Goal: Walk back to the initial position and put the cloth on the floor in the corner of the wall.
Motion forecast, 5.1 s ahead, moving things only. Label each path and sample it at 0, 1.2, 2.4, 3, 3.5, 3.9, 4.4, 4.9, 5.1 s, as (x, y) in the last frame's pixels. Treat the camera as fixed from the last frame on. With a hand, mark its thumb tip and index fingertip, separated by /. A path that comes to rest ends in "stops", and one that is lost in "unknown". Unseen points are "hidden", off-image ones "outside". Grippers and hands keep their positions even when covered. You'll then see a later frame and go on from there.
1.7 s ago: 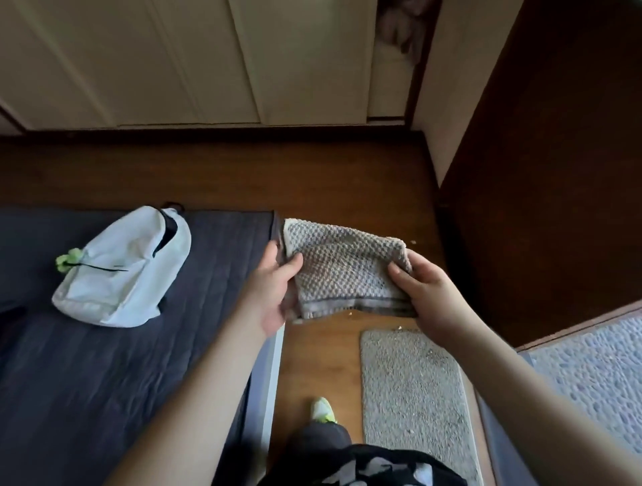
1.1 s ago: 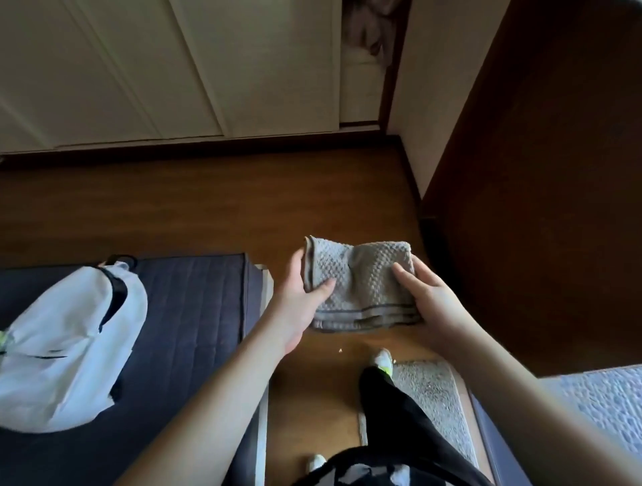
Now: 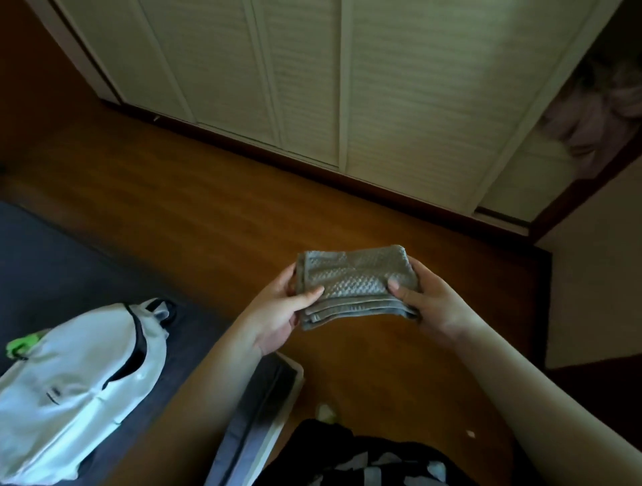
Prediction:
folded gray cloth: (356, 283) (216, 131) (98, 60) (21, 58) (14, 53) outside outside outside outside
left hand: (323, 292)/(321, 263) (179, 133)/(182, 133) (75, 58)/(69, 54) (13, 47)/(11, 48) outside/(1, 46) outside outside outside outside
right hand: (385, 286)/(383, 260) (228, 107)/(224, 111) (111, 51)/(108, 48) (30, 50)/(26, 47) (11, 49)/(5, 43) outside outside outside outside

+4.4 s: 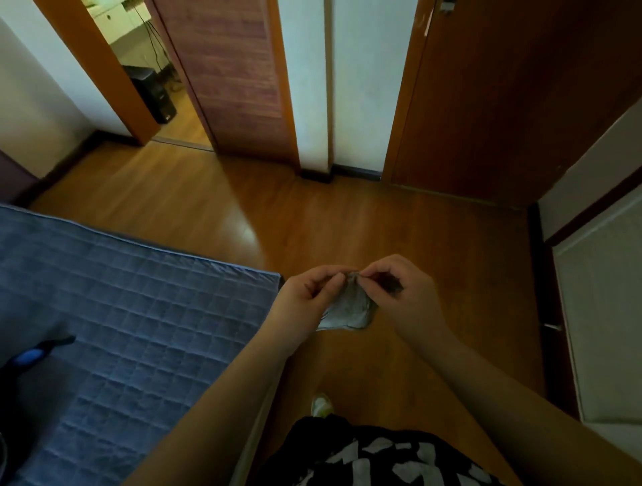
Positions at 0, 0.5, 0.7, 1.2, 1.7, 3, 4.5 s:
folded gray cloth: (348, 306) (324, 214) (332, 170) (307, 111) (258, 71) (117, 36) (1, 28)
left hand: (343, 278)/(355, 270) (319, 187)/(319, 181) (318, 143)/(320, 139) (270, 105)/(274, 92) (227, 71)/(232, 68) (94, 42)/(89, 38) outside
right hand: (362, 280)/(363, 277) (343, 217)/(353, 216) (357, 184)/(360, 181) (333, 98)/(337, 95) (277, 48)/(273, 51) (127, 21)/(123, 22) (11, 17)/(2, 11)

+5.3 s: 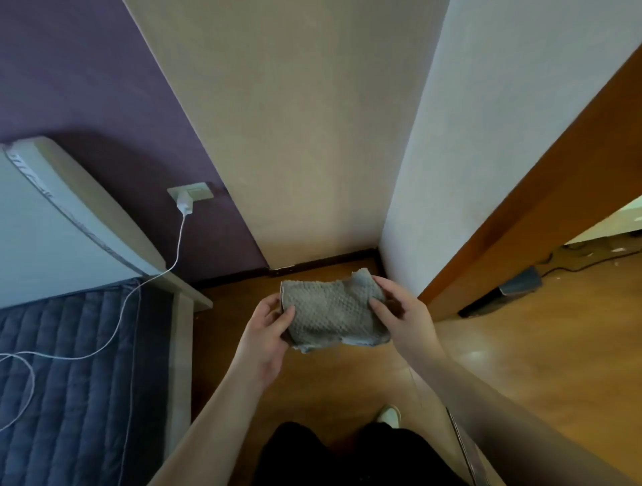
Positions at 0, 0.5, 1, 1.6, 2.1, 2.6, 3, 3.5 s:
folded gray cloth: (333, 312) (309, 257) (325, 250) (351, 280) (353, 279) (353, 280) (356, 276) (360, 273)
left hand: (293, 309)/(289, 295) (275, 251)/(275, 242) (308, 246)/(302, 233) (336, 275)/(335, 267) (340, 274)/(334, 269) (350, 288)/(349, 273) (355, 283)/(353, 268) (357, 282)/(356, 269)
right hand: (372, 301)/(370, 277) (339, 239)/(342, 227) (347, 247)/(349, 237) (365, 280)/(366, 268) (366, 280)/(370, 269) (355, 288)/(358, 275) (360, 280)/(362, 270) (360, 279)/(364, 270)

